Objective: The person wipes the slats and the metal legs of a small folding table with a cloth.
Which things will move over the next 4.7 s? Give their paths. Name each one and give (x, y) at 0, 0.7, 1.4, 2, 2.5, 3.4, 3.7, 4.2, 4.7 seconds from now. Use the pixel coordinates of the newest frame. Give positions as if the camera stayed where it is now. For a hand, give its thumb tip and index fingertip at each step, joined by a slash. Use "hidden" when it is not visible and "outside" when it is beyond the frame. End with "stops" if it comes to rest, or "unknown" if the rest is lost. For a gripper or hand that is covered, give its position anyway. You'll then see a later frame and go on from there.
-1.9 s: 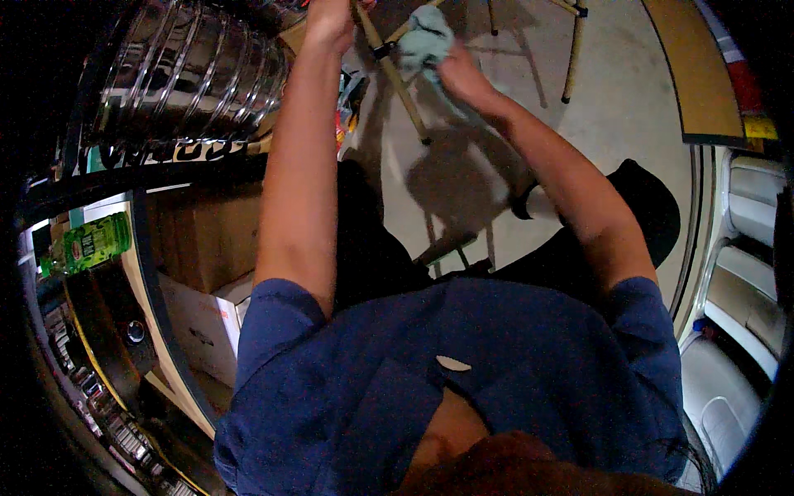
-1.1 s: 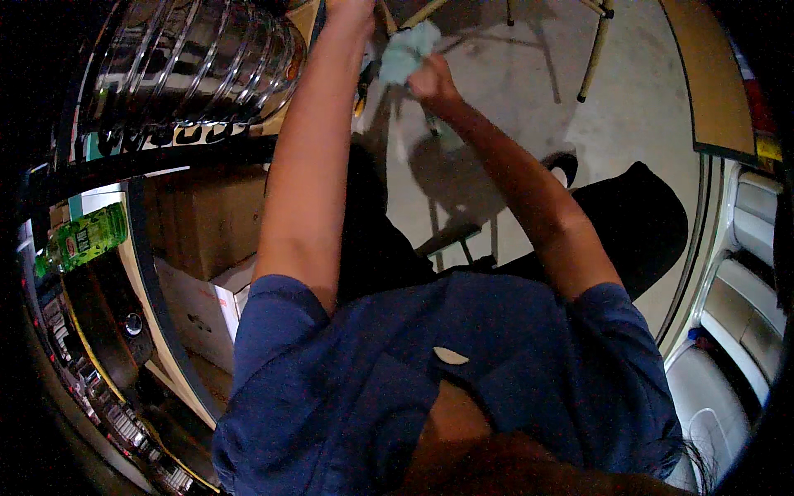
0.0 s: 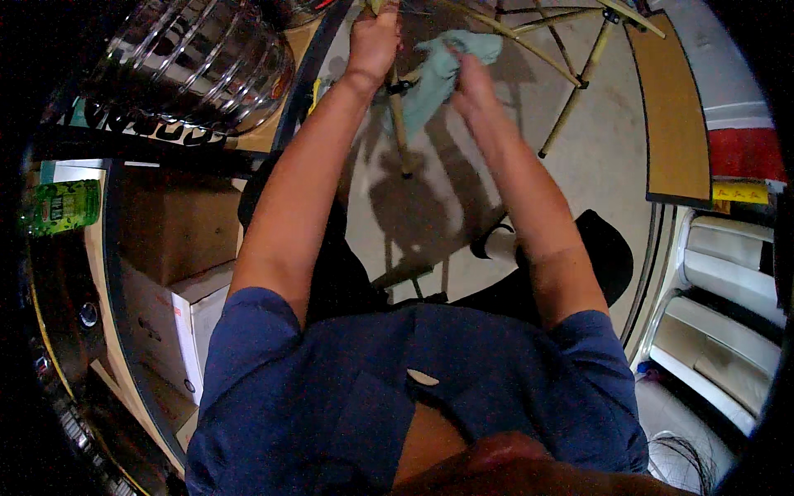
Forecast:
light green cloth: (438, 72) (441, 88) (422, 32) (535, 79) (525, 90) (539, 86) (507, 52) (640, 91) (563, 87)
small tan slatted folding table: (502, 27) (511, 33) (502, 28) (479, 32) (478, 33) (471, 37) (467, 37) (488, 37) (475, 45)
left hand: (389, 7)/(387, 37) (408, 27)/(403, 51) (387, 14)/(388, 22) outside/(392, 9) outside/(384, 3) (389, 23)/(397, 40) (366, 12)/(384, 26) (374, 4)/(386, 22) (377, 22)/(382, 36)
right hand: (457, 44)/(449, 41) (465, 57)/(458, 50) (435, 44)/(444, 38) (552, 87)/(557, 61) (554, 85)/(555, 65) (562, 56)/(562, 59) (518, 69)/(526, 64) (629, 74)/(621, 65) (568, 89)/(566, 90)

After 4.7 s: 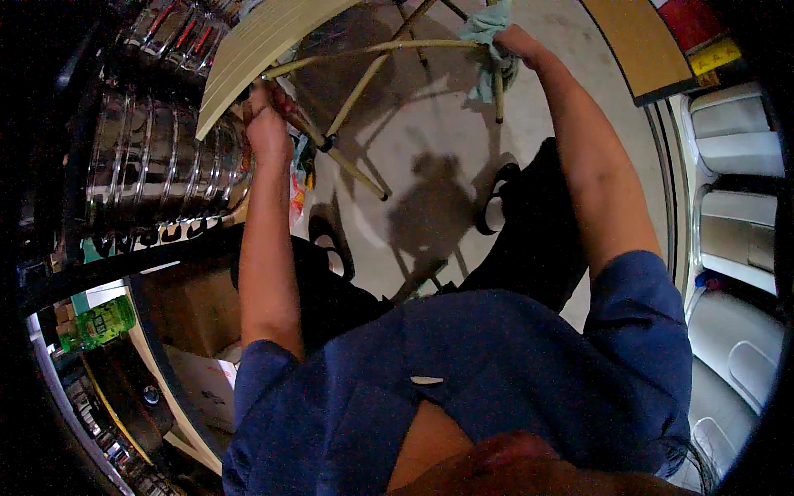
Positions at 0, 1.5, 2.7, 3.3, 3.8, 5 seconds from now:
light green cloth: (486, 35) (490, 112) (448, 25) (411, 35) (364, 65) (361, 33)
small tan slatted folding table: (360, 50) (331, 64) (319, 70) (365, 32) (326, 47) (323, 55)
left hand: (267, 82)/(280, 89) (226, 68)/(247, 74) (204, 106)/(216, 88) (307, 69)/(315, 59) (333, 82)/(334, 72) (301, 62)/(304, 57)
right hand: (491, 34)/(491, 36) (485, 99)/(486, 96) (446, 29)/(447, 27) (386, 69)/(392, 53) (342, 103)/(335, 79) (371, 52)/(368, 27)

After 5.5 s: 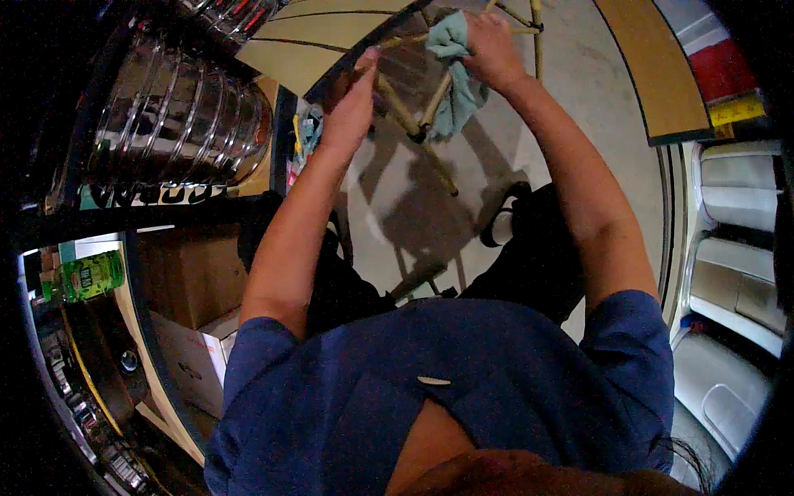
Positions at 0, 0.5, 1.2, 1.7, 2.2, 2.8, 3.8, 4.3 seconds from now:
light green cloth: (453, 62) (431, 68) (353, 24) (459, 36) (385, 23) (515, 35) (508, 48) (504, 23)
small tan slatted folding table: (397, 40) (369, 47) (385, 30) (377, 33) (406, 28) (409, 42) (429, 45) (419, 52)
left hand: (367, 52)/(365, 62) (300, 51)/(304, 51) (311, 57)/(313, 47) (287, 73)/(293, 70) (275, 67)/(288, 62) (304, 78)/(310, 64) (327, 71)/(335, 76) (326, 70)/(329, 72)
right hand: (456, 50)/(451, 24) (432, 5)/(435, 12) (356, 49)/(359, 16) outside (378, 39)/(369, 22) outside (501, 11)/(507, 21) (481, 22)/(495, 34)

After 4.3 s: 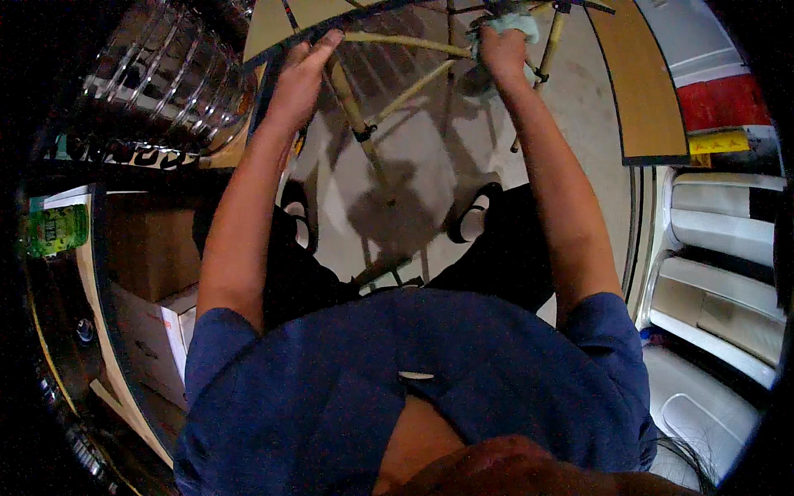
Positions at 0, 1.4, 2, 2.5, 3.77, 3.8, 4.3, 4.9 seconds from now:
light green cloth: (506, 30) (399, 44) (447, 61) (487, 38) (539, 47) (542, 40) (501, 23) (432, 36)
small tan slatted folding table: (424, 40) (427, 34) (423, 40) (429, 38) (405, 40) stops
left hand: (331, 40)/(331, 45) (336, 43)/(315, 36) (320, 27)/(311, 43) (315, 18)/(333, 30) (273, 19)/(284, 28) stops
right hand: (485, 25)/(495, 39) (403, 68)/(407, 42) (469, 59)/(478, 36) (489, 54)/(502, 35) (533, 45)/(541, 25) (531, 42)/(541, 21) (497, 28)/(513, 16) (440, 45)/(444, 30)

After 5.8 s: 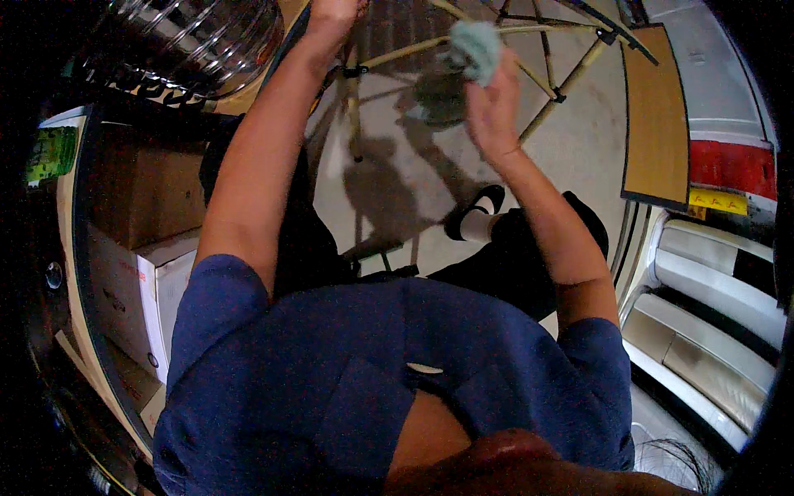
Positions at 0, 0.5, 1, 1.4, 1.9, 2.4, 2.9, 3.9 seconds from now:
light green cloth: (471, 55) (449, 45) (411, 84) (427, 61) (416, 89) (361, 80) (467, 114) (477, 53)
small tan slatted folding table: (478, 27) (484, 38) (480, 43) (487, 48) (487, 48) (487, 49) (483, 46) (448, 40)
left hand: outside outside outside/(358, 7) outside/(353, 25) outside/(359, 5) outside outside outside
right hand: (474, 66)/(474, 44) (431, 54)/(436, 44) (426, 70)/(427, 50) (415, 77)/(413, 47) (433, 65)/(428, 50) (357, 96)/(355, 73) (496, 89)/(465, 82) (489, 86)/(498, 70)

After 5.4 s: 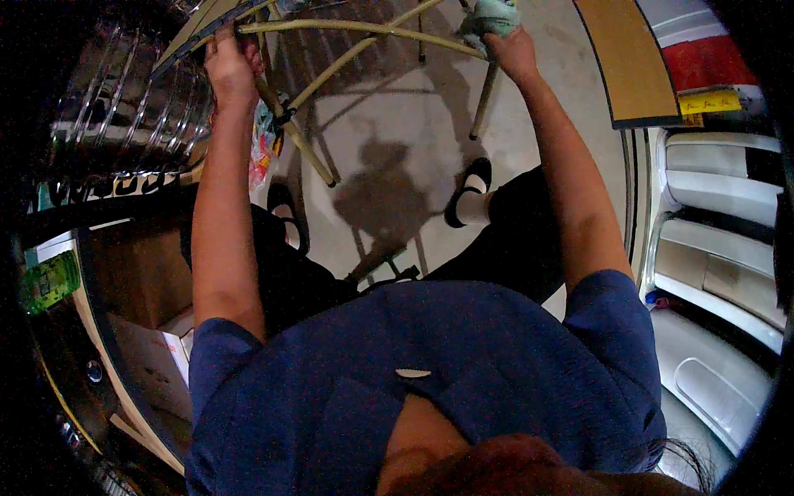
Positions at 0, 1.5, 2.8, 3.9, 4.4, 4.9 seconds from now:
light green cloth: (489, 21) (498, 73) (461, 163) (336, 176) (407, 155) (563, 19)
small tan slatted folding table: (366, 30) (368, 39) (388, 45) (398, 31) (405, 39) (391, 28)
left hand: (225, 26)/(237, 34) (217, 13)/(218, 19) (228, 3)/(244, 23) outside/(279, 12) outside/(254, 17) (239, 14)/(249, 47)
right hand: (482, 37)/(486, 26) (506, 71)/(501, 68) (456, 140)/(459, 144) (328, 183)/(325, 176) (411, 154)/(408, 154) (550, 16)/(554, 18)

